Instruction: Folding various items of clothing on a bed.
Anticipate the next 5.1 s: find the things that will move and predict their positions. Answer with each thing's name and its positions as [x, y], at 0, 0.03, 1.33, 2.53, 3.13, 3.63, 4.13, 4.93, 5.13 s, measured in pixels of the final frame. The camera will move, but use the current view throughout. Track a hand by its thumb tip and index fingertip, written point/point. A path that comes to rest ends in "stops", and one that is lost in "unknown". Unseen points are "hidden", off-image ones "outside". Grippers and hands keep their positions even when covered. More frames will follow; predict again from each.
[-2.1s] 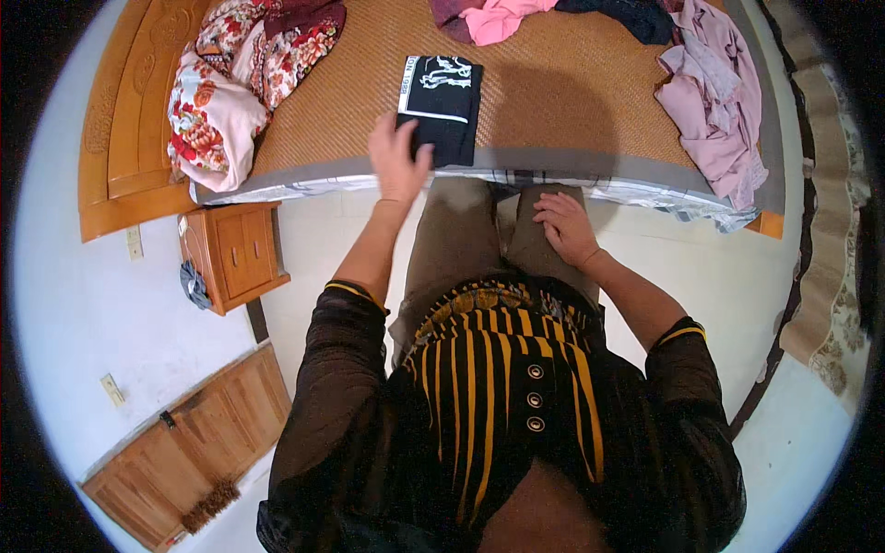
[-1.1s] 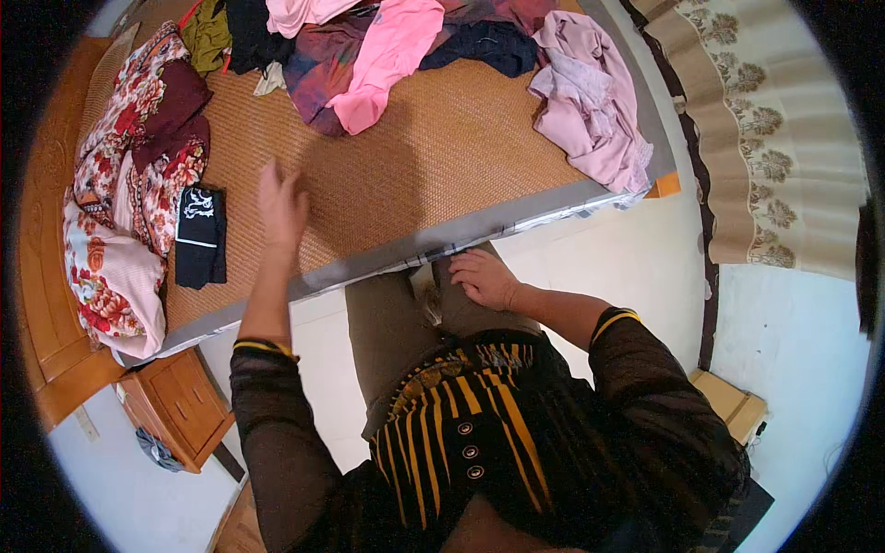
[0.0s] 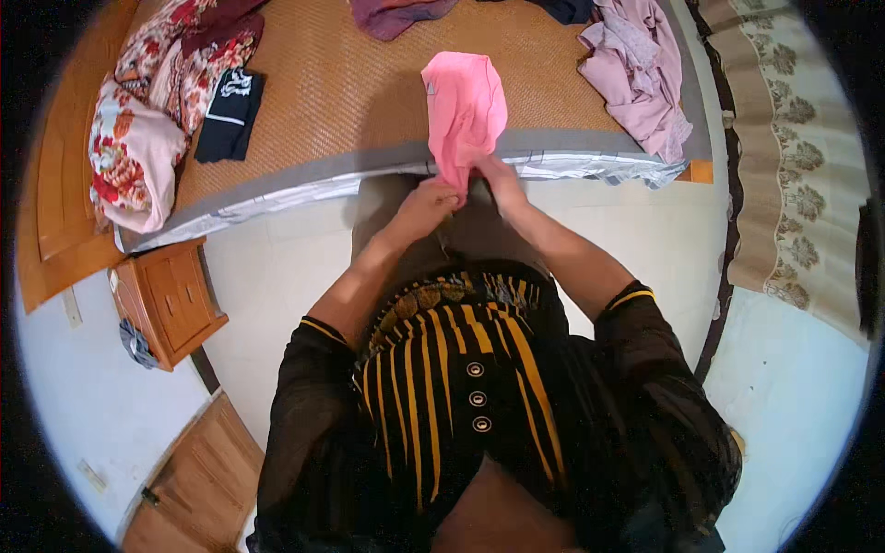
bright pink underwear: [463, 113] [459, 118] [405, 183] [464, 147] [435, 115] [428, 111] [429, 142] [434, 105] [426, 108]
left hand: [454, 200]/[459, 195] [461, 207]/[466, 201] [390, 158]/[411, 137] [375, 225]/[376, 204] [335, 88]/[344, 64] [364, 156]/[371, 140] [372, 192]/[373, 190] [436, 145]/[430, 111] [418, 146]/[408, 115]
right hand: [474, 168]/[468, 166] [474, 155]/[467, 157] [457, 187]/[463, 160] [560, 70]/[549, 62] [558, 62]/[555, 48] [509, 137]/[508, 128] [506, 180]/[512, 174] [445, 128]/[441, 102] [470, 112]/[468, 96]

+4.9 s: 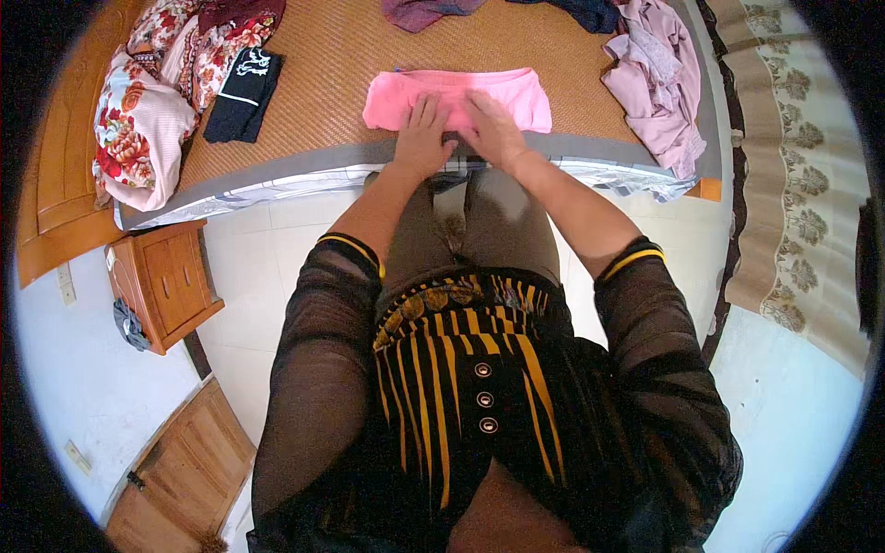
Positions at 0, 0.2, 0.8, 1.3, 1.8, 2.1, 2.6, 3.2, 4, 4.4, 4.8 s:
bright pink underwear: [458, 101] [449, 103] [433, 98] [434, 122] [444, 141] [432, 149] [376, 129] [283, 18] [286, 29] stops
multicolored tie-dye pants: [426, 11] [426, 11] [426, 11] [426, 11] [426, 11] [426, 11] [426, 11] [426, 11] outside [457, 20] [434, 153]
left hand: [453, 142]/[451, 108] [435, 142]/[428, 110] [423, 112]/[414, 102] [400, 107]/[430, 96] [417, 119]/[430, 106] [420, 145]/[420, 124] [364, 123]/[368, 117] [275, 33]/[281, 33] [450, 66]/[445, 50] [463, 146]/[455, 139] [514, 193]/[503, 191]
right hand: [465, 125]/[464, 99] [491, 112]/[491, 96] [484, 92]/[482, 89] [446, 109]/[432, 91] [484, 104]/[443, 113] [448, 131]/[442, 119] [477, 150]/[482, 122] [478, 159]/[482, 129] [478, 156]/[481, 127] [476, 147]/[484, 131] [492, 151]/[496, 132]

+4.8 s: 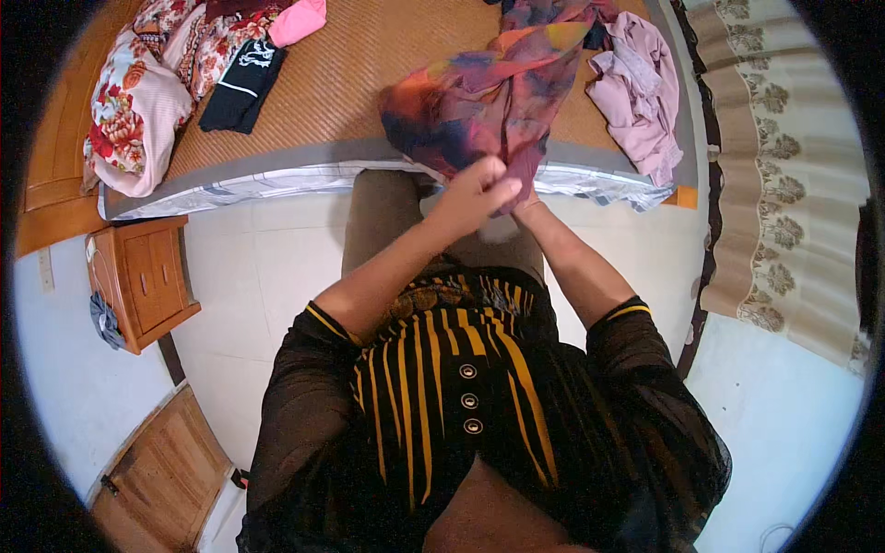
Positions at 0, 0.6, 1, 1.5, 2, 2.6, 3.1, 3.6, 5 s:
multicolored tie-dye pants: [484, 108] [510, 101] [445, 133] [503, 98] [521, 118] [465, 145] [516, 157] outside [441, 94]
left hand: [514, 187]/[502, 186] [481, 178]/[475, 139] [356, 110]/[360, 94] [470, 177]/[483, 144] [369, 142]/[372, 125] [357, 124]/[367, 115] [355, 176]/[362, 163] unknown
right hand: [491, 151]/[495, 134] [542, 140]/[510, 139] [527, 221]/[510, 184] [488, 185]/[488, 152] [640, 160]/[658, 125] [509, 243]/[510, 229] [557, 198]/[551, 194] unknown

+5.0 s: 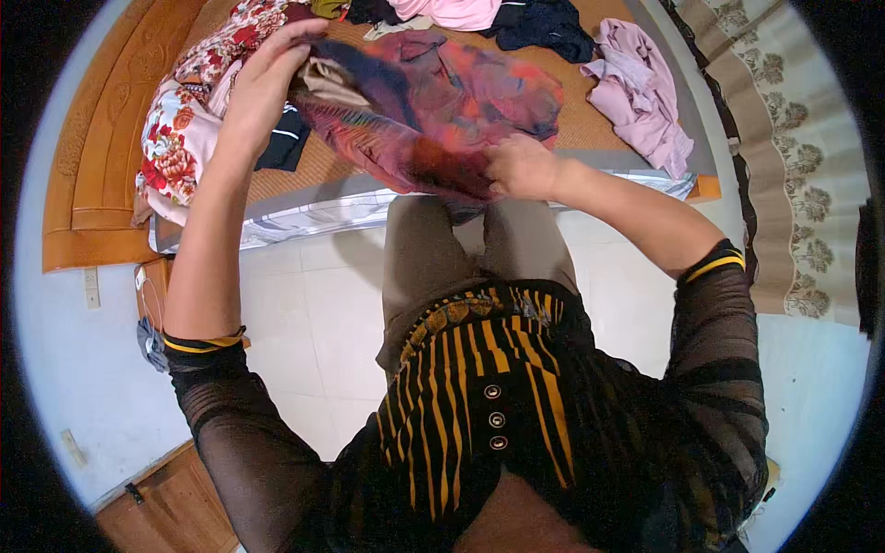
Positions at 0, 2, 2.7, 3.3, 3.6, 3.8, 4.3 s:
multicolored tie-dye pants: [442, 113] [460, 106] [468, 199] [452, 184] [460, 181] [460, 196] [466, 197]
left hand: [306, 44]/[323, 26] outside [366, 178]/[355, 153] [308, 144]/[315, 132] [285, 170]/[294, 150] [340, 155]/[354, 152] [463, 154]/[454, 130]

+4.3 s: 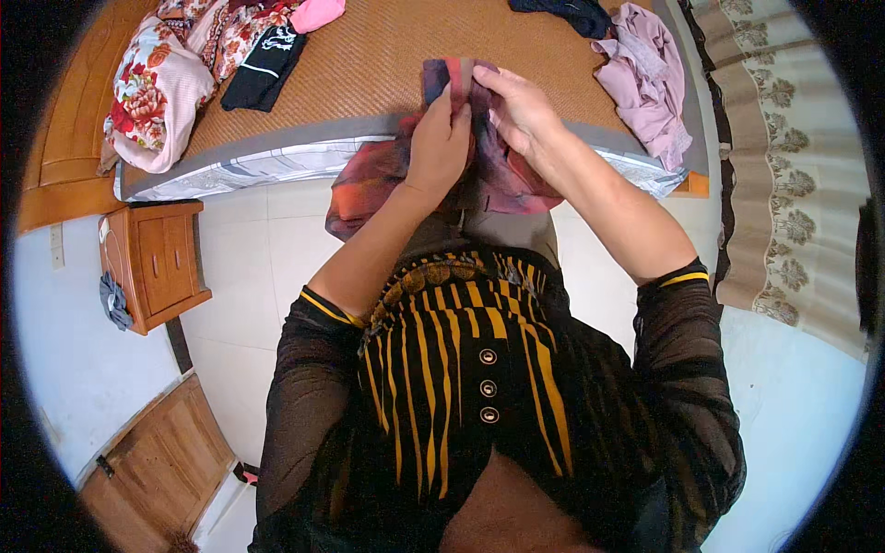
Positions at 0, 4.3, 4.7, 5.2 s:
multicolored tie-dye pants: [463, 155] outside [475, 106] [449, 125]

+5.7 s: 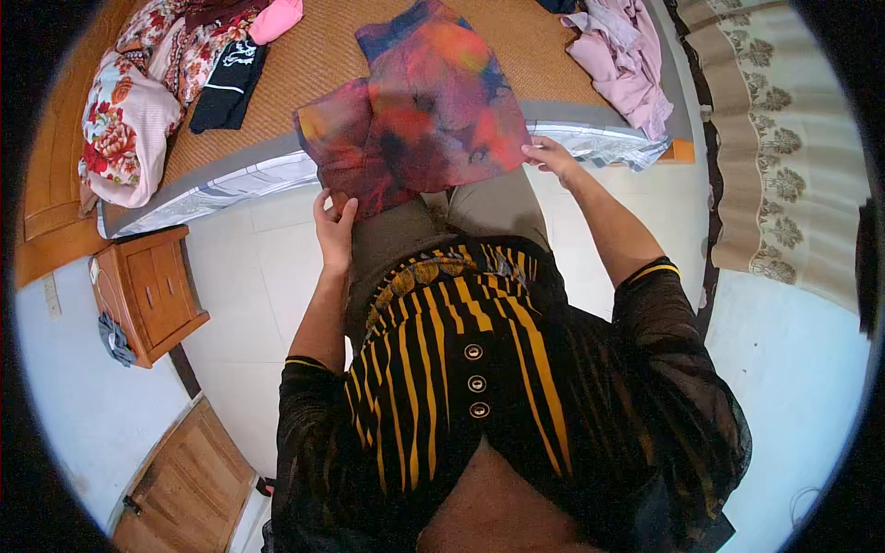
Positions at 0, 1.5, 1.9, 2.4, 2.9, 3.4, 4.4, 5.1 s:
multicolored tie-dye pants: [422, 118] [411, 84] [416, 80] outside [421, 36] [420, 100] [410, 61] [411, 59]
left hand: [352, 197]/[340, 193] [115, 111]/[119, 80] [112, 44]/[138, 13] unknown
right hand: [525, 143]/[528, 151] outside [722, 13]/[697, 8] unknown

